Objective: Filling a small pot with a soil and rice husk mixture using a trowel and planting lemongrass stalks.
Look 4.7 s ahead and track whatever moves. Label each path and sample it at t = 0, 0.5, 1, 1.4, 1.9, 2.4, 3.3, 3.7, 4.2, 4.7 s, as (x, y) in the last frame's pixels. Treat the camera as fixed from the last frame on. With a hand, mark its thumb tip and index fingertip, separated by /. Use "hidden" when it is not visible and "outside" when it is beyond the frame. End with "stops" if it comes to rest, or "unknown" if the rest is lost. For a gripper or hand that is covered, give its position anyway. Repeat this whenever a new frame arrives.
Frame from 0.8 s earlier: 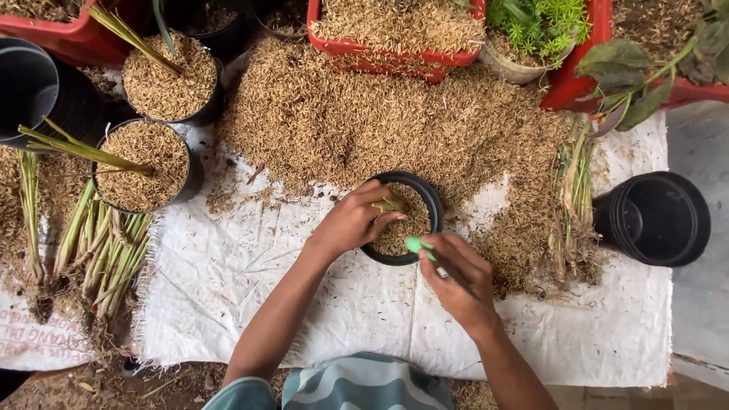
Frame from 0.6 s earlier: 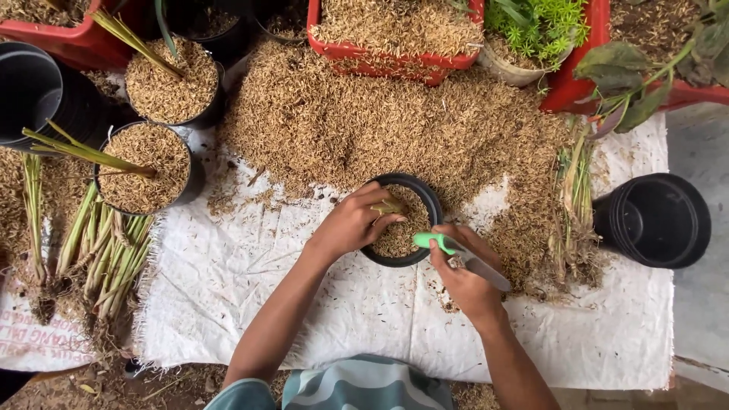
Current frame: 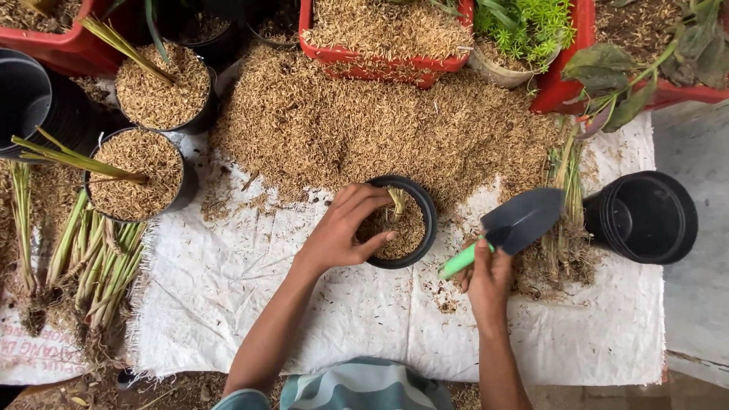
green-handled trowel: (507, 231) (467, 213) (480, 208) (475, 217) (457, 185) (449, 147) (462, 214) (440, 231) (437, 231) (449, 225)
small black pot with husk mixture: (394, 222) (391, 219) (388, 211) stops
short lemongrass stalk: (395, 203) (395, 203) (395, 203) (395, 203) (395, 203) (407, 193) (389, 190) (388, 193) (394, 188) (395, 185)
left hand: (393, 233)/(395, 202) (354, 235)/(342, 207) (342, 197)/(348, 173) (350, 171)/(354, 156) (405, 214)/(394, 166) (400, 210)/(404, 203) (397, 211)/(392, 210) stops
right hand: (482, 238)/(463, 244) (457, 224)/(443, 237) (473, 211)/(461, 215) (473, 228)/(458, 229) (453, 208)/(446, 216) (410, 151)/(415, 140) (429, 210)/(428, 201) (407, 229)/(409, 220) (403, 231)/(407, 222) (418, 222)/(419, 212)

